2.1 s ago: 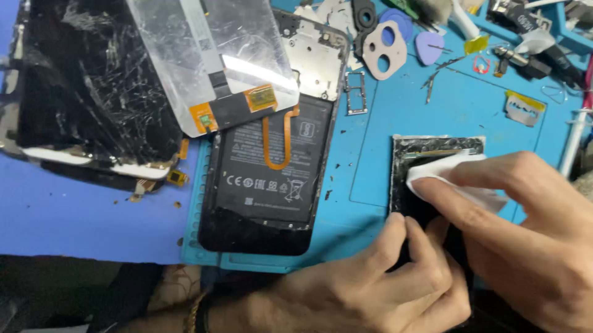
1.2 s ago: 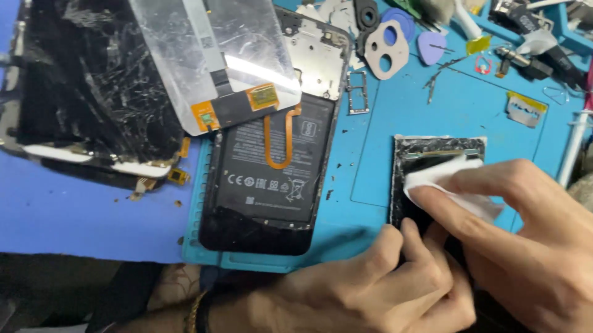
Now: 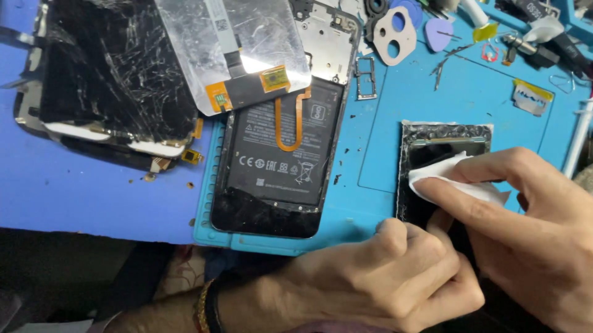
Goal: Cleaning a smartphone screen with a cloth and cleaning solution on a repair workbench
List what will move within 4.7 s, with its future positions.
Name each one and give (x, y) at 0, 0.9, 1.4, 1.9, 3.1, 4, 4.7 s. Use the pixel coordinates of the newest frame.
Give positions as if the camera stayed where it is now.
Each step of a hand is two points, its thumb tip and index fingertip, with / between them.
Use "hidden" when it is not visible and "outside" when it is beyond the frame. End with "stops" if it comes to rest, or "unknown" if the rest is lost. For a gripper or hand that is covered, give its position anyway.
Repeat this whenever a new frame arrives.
white cleaning cloth: (454, 178) (463, 169) (453, 155) (450, 152) (458, 151) (453, 151) (449, 160)
left hand: (438, 259)/(440, 261) (436, 255)/(448, 260) (435, 247)/(436, 260) (436, 218)/(432, 251) (444, 211)/(439, 242) (445, 230)/(442, 244) (443, 250)/(439, 245)
right hand: (465, 190)/(424, 182) (476, 178)/(433, 173) (471, 157)/(422, 160) (471, 166)/(419, 160) (476, 164)/(427, 160) (475, 170)/(424, 162) (464, 169)/(420, 166)

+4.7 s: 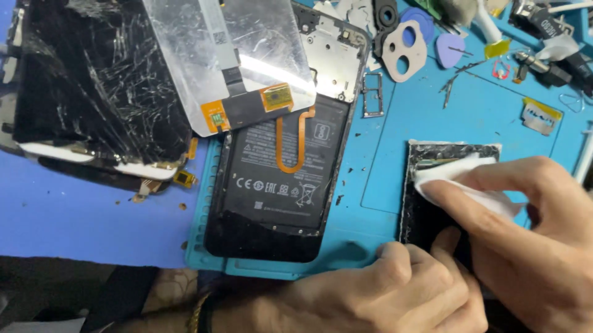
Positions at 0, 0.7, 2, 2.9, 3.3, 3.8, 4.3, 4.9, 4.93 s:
white cleaning cloth: (461, 181) (469, 168) (461, 174) (460, 174) (459, 171) (466, 175) (468, 182) (477, 175) (479, 179)
left hand: (455, 281)/(451, 274) (462, 249)/(453, 270) (451, 281)/(457, 285) (448, 283)/(456, 286) (454, 282)/(458, 285) (455, 260)/(458, 280) (453, 280)/(460, 281) (478, 283)/(484, 277) (478, 274)/(483, 277)
right hand: (476, 191)/(431, 186) (494, 185)/(439, 175) (485, 190)/(430, 178) (494, 197)/(428, 180) (476, 194)/(429, 179) (476, 185)/(435, 183) (487, 203)/(437, 186) (469, 196)/(448, 174) (485, 196)/(454, 177)

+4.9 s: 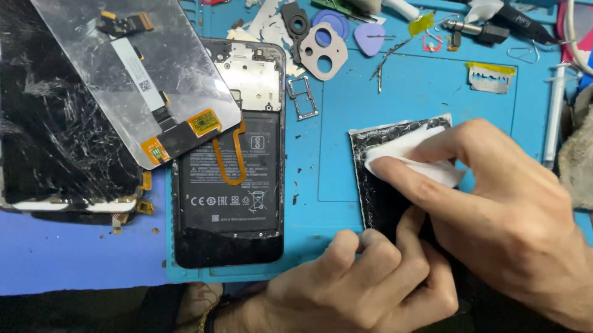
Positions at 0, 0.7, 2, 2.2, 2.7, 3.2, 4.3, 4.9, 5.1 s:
white cleaning cloth: (409, 155) (411, 150) (397, 155) (411, 167) (402, 176) (418, 184) (400, 181) (422, 203) (403, 159)
left hand: (420, 247)/(427, 249) (408, 244)/(420, 250) (415, 249)/(417, 250) (408, 252)/(419, 248) (420, 269)/(421, 261) (394, 273)/(404, 247) (388, 295)/(386, 268) (402, 281)/(413, 241) (402, 268)/(408, 240)
right hand: (421, 170)/(383, 159) (424, 171)/(380, 155) (396, 181)/(368, 163) (428, 210)/(383, 177) (407, 227)/(374, 184) (444, 209)/(394, 195) (419, 196)/(379, 193) (429, 229)/(398, 212) (419, 181)/(380, 170)

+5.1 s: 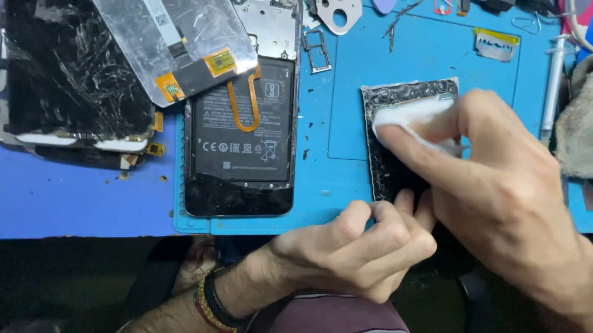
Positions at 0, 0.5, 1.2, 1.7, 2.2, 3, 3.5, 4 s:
white cleaning cloth: (414, 120) (417, 113) (470, 151) (476, 133) (462, 117) (484, 112) (467, 119) (472, 116)
left hand: (415, 218)/(419, 195) (416, 204)/(428, 190) (423, 206)/(446, 187) (421, 205)/(443, 189) (408, 202)/(435, 186) (418, 209)/(442, 195) (418, 206)/(440, 187) (411, 212)/(436, 194)
right hand: (428, 143)/(392, 130) (425, 139)/(394, 120) (456, 157)/(427, 127) (472, 161)/(451, 137) (510, 151)/(459, 120) (470, 135)/(441, 117) (487, 149)/(455, 124) (514, 147)/(468, 114)

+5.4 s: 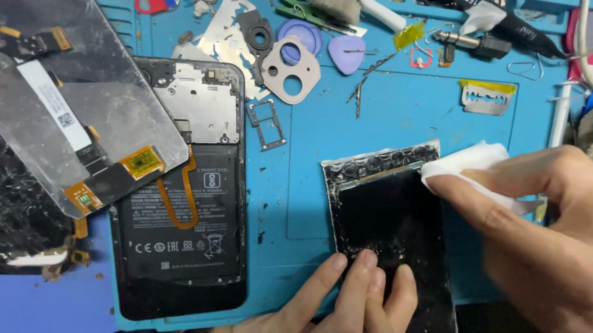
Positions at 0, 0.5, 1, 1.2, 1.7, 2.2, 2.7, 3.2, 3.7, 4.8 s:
white cleaning cloth: hidden hidden (462, 169) (469, 184) (469, 176) (465, 184) (471, 192) (478, 177) (496, 230) (483, 192)
left hand: (376, 291)/(403, 269) (382, 293)/(404, 272) (376, 292)/(409, 273) (371, 292)/(408, 278) (377, 297)/(410, 278) (375, 300)/(407, 277) (373, 298)/(408, 278) (379, 300)/(409, 276) (376, 307)/(409, 279) (380, 332)/(411, 285)

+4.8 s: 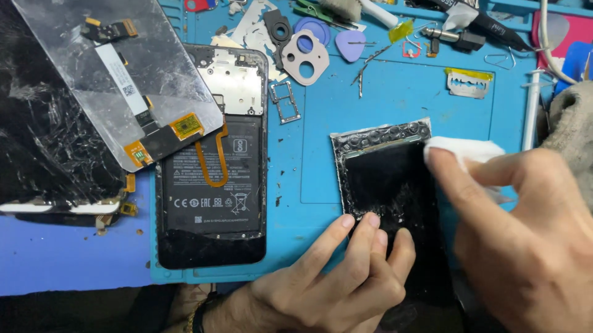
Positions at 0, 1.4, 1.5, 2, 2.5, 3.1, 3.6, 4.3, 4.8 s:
white cleaning cloth: (468, 157) (585, 331) outside outside outside outside outside hidden hidden
left hand: (385, 262)/(410, 230) outside outside outside (415, 329)/(443, 296) unknown
right hand: (472, 178)/(432, 155) outside/(555, 291) outside/(539, 306) outside unknown

